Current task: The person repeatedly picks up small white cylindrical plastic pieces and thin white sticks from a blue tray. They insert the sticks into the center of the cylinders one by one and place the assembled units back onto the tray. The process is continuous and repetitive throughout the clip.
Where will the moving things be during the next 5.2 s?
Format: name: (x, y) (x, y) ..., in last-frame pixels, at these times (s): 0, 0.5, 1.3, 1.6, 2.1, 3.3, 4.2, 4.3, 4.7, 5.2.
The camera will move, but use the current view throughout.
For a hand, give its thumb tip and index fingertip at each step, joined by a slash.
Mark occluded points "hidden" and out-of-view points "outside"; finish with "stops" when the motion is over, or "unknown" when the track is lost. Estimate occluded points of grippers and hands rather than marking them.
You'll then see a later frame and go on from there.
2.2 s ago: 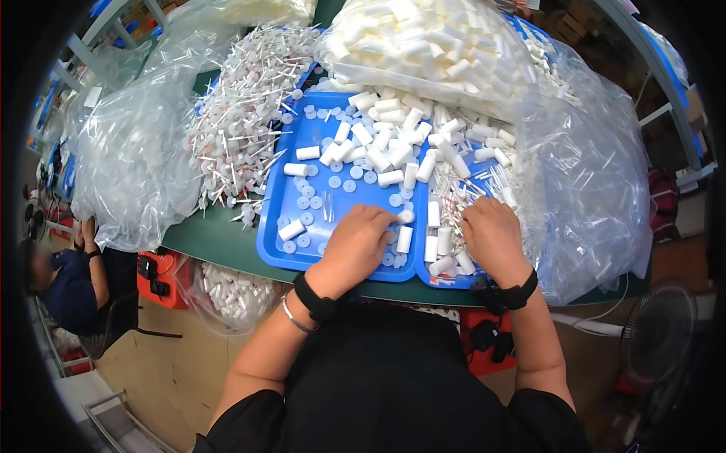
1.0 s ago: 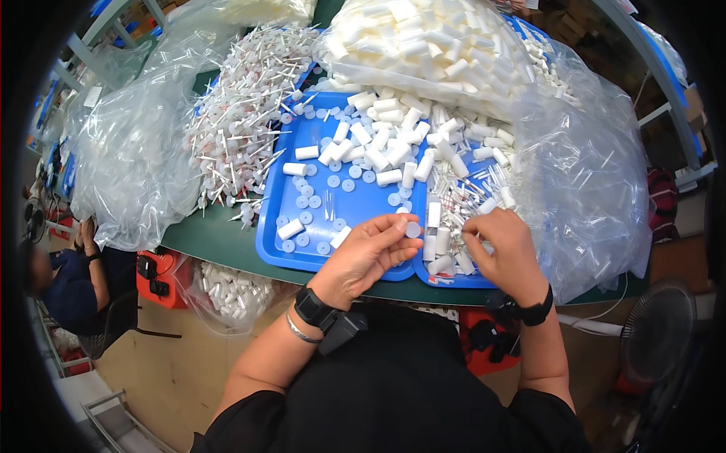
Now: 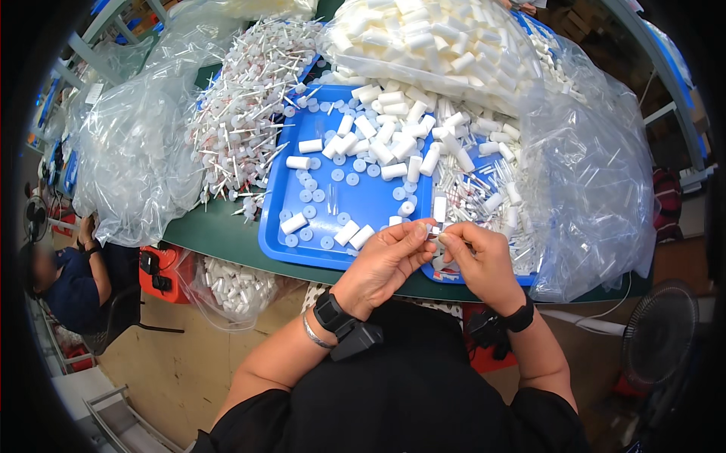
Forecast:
translucent round plastic cap: (430, 231) (405, 217) (418, 228) (423, 230) (428, 238) hidden hidden hidden hidden hidden
thin white stick: (438, 233) (420, 225) (434, 233) (443, 239) (445, 242) hidden hidden hidden hidden hidden
left hand: (419, 226)/(433, 225) (392, 211)/(406, 212) (411, 219)/(426, 219) (415, 223)/(431, 222) (424, 233)/(436, 228) (379, 239)/(386, 227) (404, 221)/(427, 231) (404, 220)/(427, 230) (407, 224)/(426, 230) (411, 228)/(425, 233)
right hand: (443, 242)/(446, 243) (504, 236)/(508, 238) (491, 256)/(496, 250) (475, 253)/(477, 246) (462, 248)/(466, 243) (471, 220)/(477, 220) (461, 228)/(458, 223) (460, 229)/(457, 223) (457, 231)/(456, 225) (458, 229)/(459, 230)

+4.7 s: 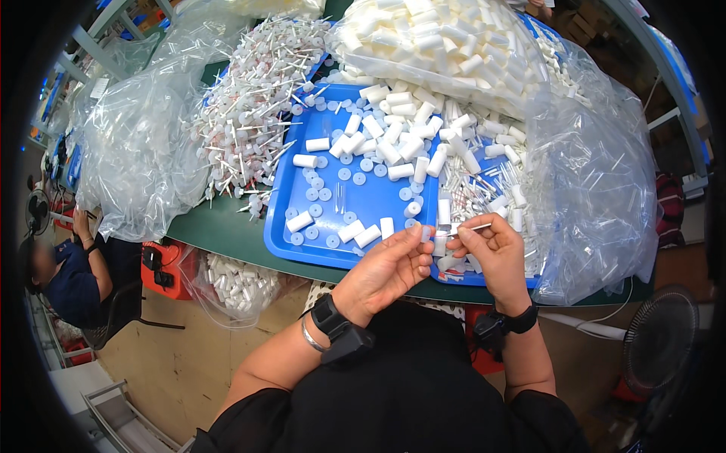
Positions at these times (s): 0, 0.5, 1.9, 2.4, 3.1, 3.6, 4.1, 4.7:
translucent round plastic cap: (427, 233) (430, 235) (409, 222) (419, 228) (436, 240) (417, 227) stops
thin white stick: (468, 229) (469, 231) (448, 247) (448, 242) (442, 242) (434, 236) stops
left hand: (413, 224)/(431, 231) (417, 228)/(431, 234) (393, 212)/(414, 224) (404, 214)/(427, 230) (427, 236)/(440, 241) (406, 221)/(419, 226) stops
right hand: (463, 232)/(462, 226) (464, 230)/(464, 231) (452, 255)/(457, 255) (450, 252)/(458, 251) (447, 250)/(450, 247) (512, 273)/(513, 266) (515, 272)/(517, 264) (522, 250)/(528, 248)

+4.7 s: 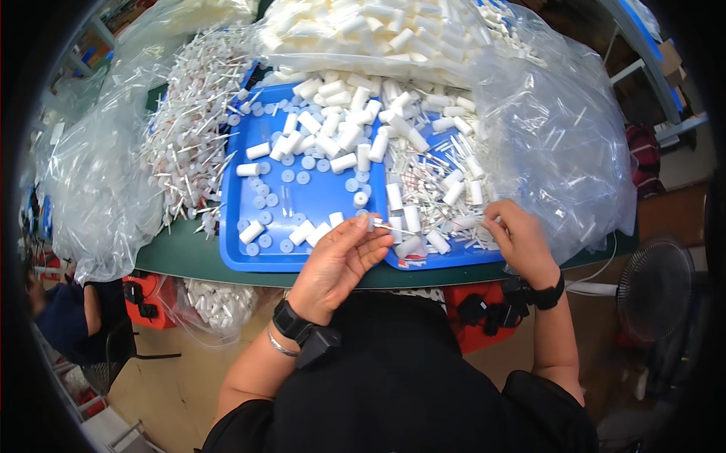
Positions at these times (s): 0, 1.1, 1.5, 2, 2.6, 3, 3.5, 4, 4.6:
translucent round plastic cap: (370, 222) (394, 236) hidden hidden hidden hidden hidden hidden hidden
thin white stick: (389, 228) (401, 236) hidden hidden hidden hidden hidden hidden hidden
translucent round plastic cap: hidden hidden hidden hidden (373, 212) (380, 219) (391, 225) (388, 224) (354, 207)
thin white stick: hidden hidden hidden hidden (456, 198) (436, 205) (420, 223) (399, 226) (375, 219)
left hand: (357, 217)/(375, 218) (385, 236)/(396, 227) (189, 146)/(203, 138) (345, 230)/(345, 211) (376, 218)/(374, 204) (366, 212)/(386, 213) (375, 218)/(393, 219) (378, 224)/(393, 225) (342, 208)/(360, 204)
right hand: (487, 223)/(492, 220) (408, 230)/(401, 232) (446, 180)/(447, 174) (439, 208)/(444, 208) (455, 201)/(452, 199) (435, 209)/(432, 203) (415, 227)/(416, 219) (408, 234)/(404, 221) (487, 223)/(488, 218)

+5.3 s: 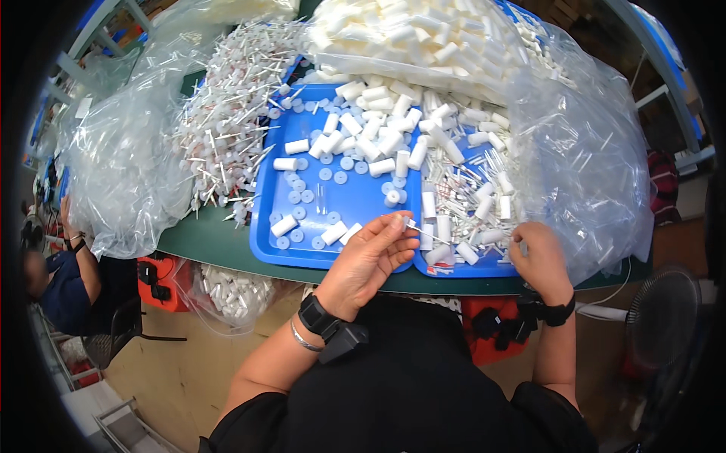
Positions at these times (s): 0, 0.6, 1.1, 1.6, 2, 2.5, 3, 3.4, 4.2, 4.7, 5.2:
translucent round plastic cap: hidden hidden hidden hidden hidden hidden (406, 223) (417, 223) (438, 228) (422, 228) (391, 219)
thin white stick: hidden hidden hidden hidden hidden hidden hidden (449, 229) (443, 229) (429, 230) (407, 230)
left hand: (396, 219)/(409, 217) (398, 218)/(412, 213) (392, 215)/(401, 207) (345, 185)/(346, 172) (374, 231)/(377, 218) (369, 249)/(368, 239) (397, 214)/(400, 220) (407, 212)/(422, 211) (425, 223)/(435, 220) (416, 225)/(430, 224) (380, 210)/(394, 212)
right hand: (516, 245)/(518, 240) (458, 244)/(461, 237) (434, 233)/(419, 239) (483, 190)/(485, 185) (464, 217)/(474, 220) (467, 214)/(473, 213) (476, 212)/(481, 207) (464, 232)/(464, 230) (451, 238)/(447, 229) (432, 240)/(430, 238) (504, 222)/(505, 218)

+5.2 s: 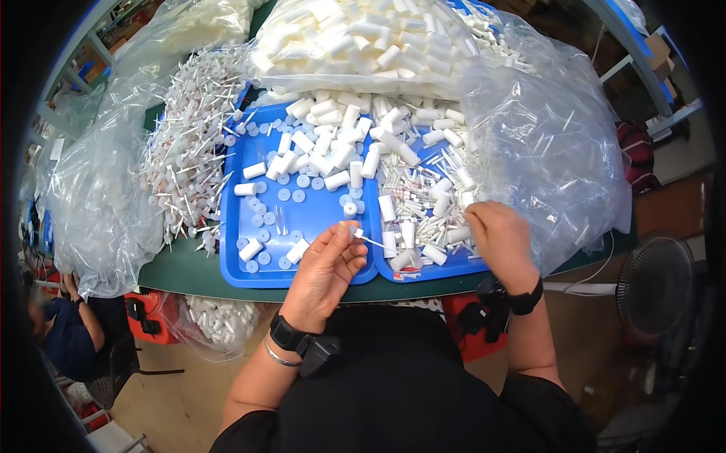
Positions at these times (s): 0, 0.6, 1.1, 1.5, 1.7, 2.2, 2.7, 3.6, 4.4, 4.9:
translucent round plastic cap: (353, 231) (361, 234) (370, 232) (378, 238) (382, 240) hidden hidden hidden hidden hidden
thin white stick: (370, 240) (380, 241) (390, 238) (400, 242) (394, 242) hidden hidden hidden hidden hidden
translucent round plastic cap: hidden hidden hidden hidden hidden hidden hidden (365, 238) (369, 235) (385, 239)
thin white stick: hidden hidden hidden hidden hidden hidden hidden hidden (405, 234) (392, 241)
left hand: (339, 224)/(355, 224) (351, 229)/(365, 228) (360, 227)/(375, 223) (373, 238)/(385, 225) (378, 243)/(390, 226) (146, 153)/(137, 149) (359, 265)/(363, 249) (357, 233)/(365, 229) (356, 229)/(373, 225) (371, 238)/(384, 232)
right hand: (470, 219)/(470, 214) (470, 217)/(473, 216) (430, 251)/(433, 244) (420, 250)/(423, 243) (407, 245)/(403, 261) (450, 187)/(455, 186) (448, 192)/(452, 192) (428, 238)/(426, 225) (425, 245)/(412, 232) (410, 250)/(403, 242)

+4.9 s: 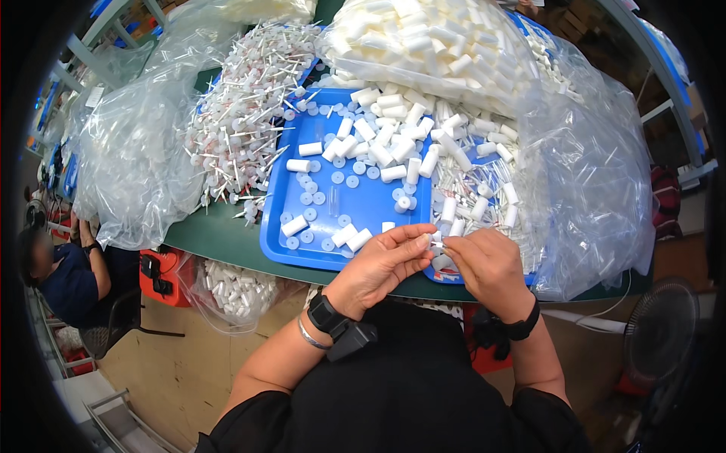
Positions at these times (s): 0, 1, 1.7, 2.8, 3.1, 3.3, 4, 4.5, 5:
translucent round plastic cap: (432, 238) (418, 231) (417, 225) (415, 226) (430, 241) (421, 234) hidden hidden hidden
left hand: (420, 234)/(431, 231) (406, 223)/(422, 224) (408, 219)/(424, 216) (412, 228)/(421, 213) (426, 245)/(436, 227) (412, 235)/(421, 216) (391, 257)/(404, 239) (395, 242)/(399, 235) (402, 256)/(406, 246)
right hand: (455, 252)/(451, 243) (516, 238)/(518, 239) (477, 252)/(480, 248) (464, 251)/(471, 249) (451, 246)/(444, 261) (450, 240)/(445, 246) (475, 227)/(470, 222) (466, 234)/(459, 218) (457, 240)/(454, 221)

